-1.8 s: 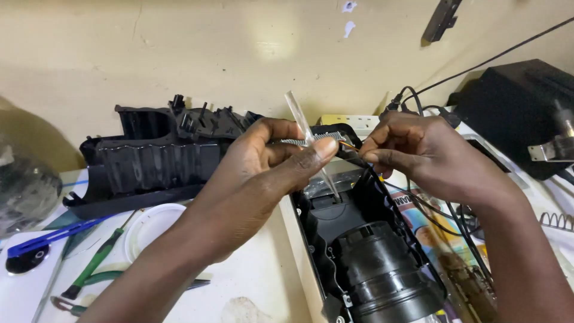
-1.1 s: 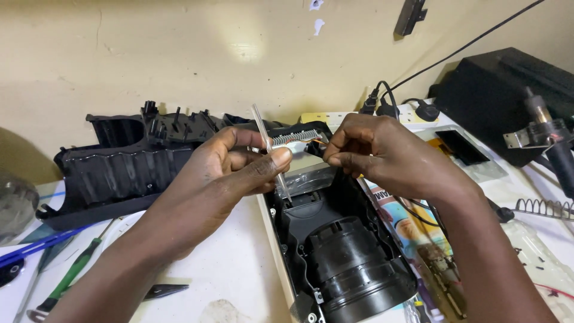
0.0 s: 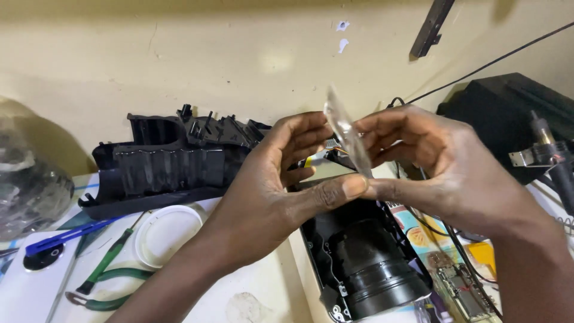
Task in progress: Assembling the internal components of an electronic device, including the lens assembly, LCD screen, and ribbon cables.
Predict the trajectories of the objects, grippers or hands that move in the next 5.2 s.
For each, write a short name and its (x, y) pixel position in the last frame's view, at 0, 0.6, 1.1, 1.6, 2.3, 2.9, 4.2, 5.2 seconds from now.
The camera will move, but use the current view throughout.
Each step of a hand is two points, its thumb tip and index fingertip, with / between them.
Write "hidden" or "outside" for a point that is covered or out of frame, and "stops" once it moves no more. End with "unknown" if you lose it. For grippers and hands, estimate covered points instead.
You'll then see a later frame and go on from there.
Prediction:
open projector housing with black lens barrel: (357, 238) (344, 230) (345, 231) (344, 229) (345, 250) (328, 270) (322, 231) (322, 231)
clear plastic lens sheet: (348, 135) (416, 214) (413, 223) hidden hidden hidden hidden hidden
clear rectangular glass plate: (325, 188) (325, 188) (325, 188) (325, 188) (325, 188) (325, 188) (309, 235) (306, 237)
left hand: (356, 181)/(331, 117) (288, 157)/(279, 140) (291, 174)/(270, 145) (290, 161)/(270, 161) (274, 190)/(262, 156) (255, 288)/(214, 239) (308, 232)/(323, 242) (307, 212)/(314, 223)
right hand: (362, 188)/(353, 139) (415, 241)/(437, 215) (426, 251)/(437, 222) (414, 216)/(445, 223) outside/(457, 263) outside/(446, 242) (362, 218)/(359, 219) (362, 219)/(357, 217)

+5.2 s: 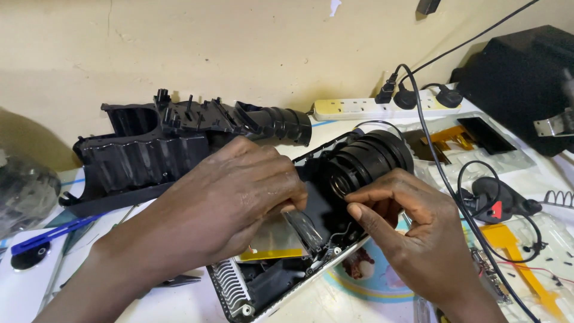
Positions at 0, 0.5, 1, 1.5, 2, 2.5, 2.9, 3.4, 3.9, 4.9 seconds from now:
clear rectangular glass plate: (300, 224) (298, 225) (298, 225) (300, 227) (302, 227) (299, 226) (292, 211) (291, 211) (289, 210) (284, 212)
left hand: (286, 203)/(294, 215) (287, 201)/(298, 210) (281, 204)/(299, 212) (288, 203)/(299, 215) (283, 202)/(298, 215) (277, 210)/(301, 212) (270, 174)/(277, 169) (272, 177)/(281, 178) (272, 176)/(278, 164) (260, 182)/(273, 175)
right hand: (352, 208)/(348, 205) (352, 207)/(347, 205) (352, 207)/(347, 206) (350, 209)/(346, 208) (331, 246)/(325, 243) (320, 237)/(327, 249) (322, 244)/(318, 248) (317, 231)/(324, 249) (313, 233)/(322, 251) (308, 245)/(308, 260)

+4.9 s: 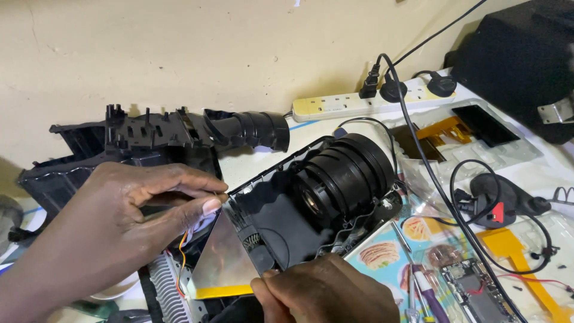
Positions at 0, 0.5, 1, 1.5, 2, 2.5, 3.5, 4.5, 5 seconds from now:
right hand: (272, 277)/(271, 297) (264, 282)/(261, 277) (271, 282)/(270, 274) (262, 281)/(261, 269) (265, 281)/(263, 268) (265, 284)/(262, 273) (269, 289)/(263, 272) (254, 290)/(254, 272) (262, 322)/(262, 271)

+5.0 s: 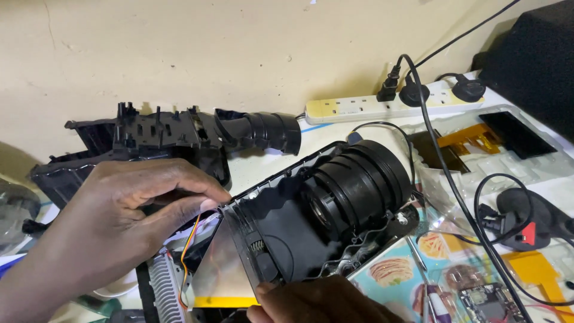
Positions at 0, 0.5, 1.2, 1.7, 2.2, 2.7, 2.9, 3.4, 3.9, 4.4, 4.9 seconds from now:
open projector housing with black lens barrel: (274, 245) (274, 245) (274, 245) (270, 252) (284, 257) (299, 251) (290, 244) (265, 192) (212, 229) (165, 218) (166, 209)
clear rectangular glass plate: (246, 244) (248, 243) (223, 249) (395, 223) (373, 215) (361, 167) (358, 170) (443, 168) (363, 206) (418, 187) (391, 197)
left hand: (210, 203)/(228, 202) (215, 206)/(232, 207) (202, 209)/(209, 211) (172, 197)/(242, 182) (187, 194)/(218, 173) (219, 207)/(249, 201) (213, 194)/(227, 209) (165, 188)/(175, 129) outside/(71, 42) outside outside
right hand: outside/(263, 282) (268, 300)/(269, 288) (247, 285)/(247, 298) (442, 295)/(440, 294) (424, 255)/(430, 258) (393, 191)/(394, 190) (396, 193)/(400, 190) (462, 211)/(469, 212) (388, 243)/(389, 276) (443, 230)/(448, 210) (426, 278)/(431, 218)

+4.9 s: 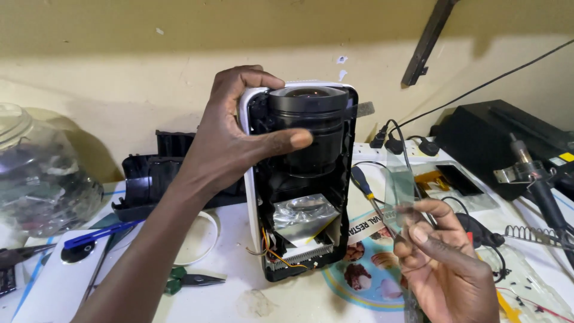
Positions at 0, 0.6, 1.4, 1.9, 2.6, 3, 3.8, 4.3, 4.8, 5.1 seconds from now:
open projector housing with black lens barrel: (300, 184) (299, 184) (309, 184) (296, 178) (272, 176) (275, 177) (275, 177) (276, 177) (277, 178) (273, 180)
clear rectangular glass plate: (401, 196) (410, 211) (316, 243) (313, 233) (300, 228) (296, 220) (298, 219) (297, 218) (294, 219) (293, 223)
left hand: (301, 134)/(282, 89) (309, 119)/(277, 90) (307, 119)/(286, 89) (290, 100)/(277, 82) (277, 108)/(260, 89) (283, 111)/(265, 91) (282, 112)/(265, 92) (284, 111)/(266, 91) (283, 111)/(267, 90) (278, 114)/(262, 93)
right hand: (421, 235)/(421, 207) (420, 240)/(416, 214) (316, 275)/(310, 264) (323, 255)/(317, 251) (312, 248)/(308, 244) (313, 234)/(305, 233) (310, 236)/(305, 232) (312, 236)/(308, 233) (308, 233)/(299, 232) (311, 228)/(298, 232)

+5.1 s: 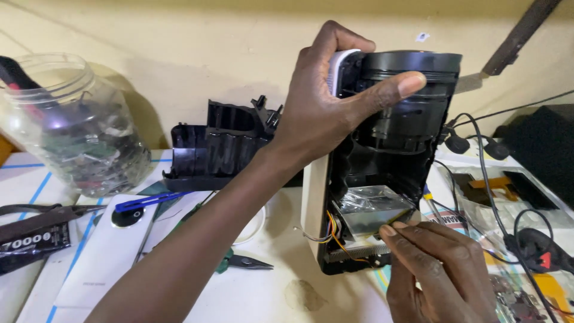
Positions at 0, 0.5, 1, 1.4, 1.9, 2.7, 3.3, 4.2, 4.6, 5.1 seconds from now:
open projector housing with black lens barrel: (377, 166) (363, 164) (365, 166) (376, 168) (380, 169) (387, 168) (393, 169) (397, 172) (396, 170) (392, 170)
left hand: (405, 83)/(371, 58) (396, 88)/(360, 62) (396, 89)/(361, 62) (406, 87)/(371, 62) (411, 85)/(373, 59) (415, 82)/(378, 56) (418, 84)/(383, 58) (428, 94)/(391, 59) stops
right hand: (397, 226)/(384, 229) (388, 232)/(383, 228) (390, 222)/(381, 229) (389, 228)/(380, 230) (388, 223)/(380, 228) (389, 232)/(384, 220) (386, 227)/(385, 222) (400, 225)/(383, 221) (402, 227)/(382, 224) (394, 224)/(395, 221)

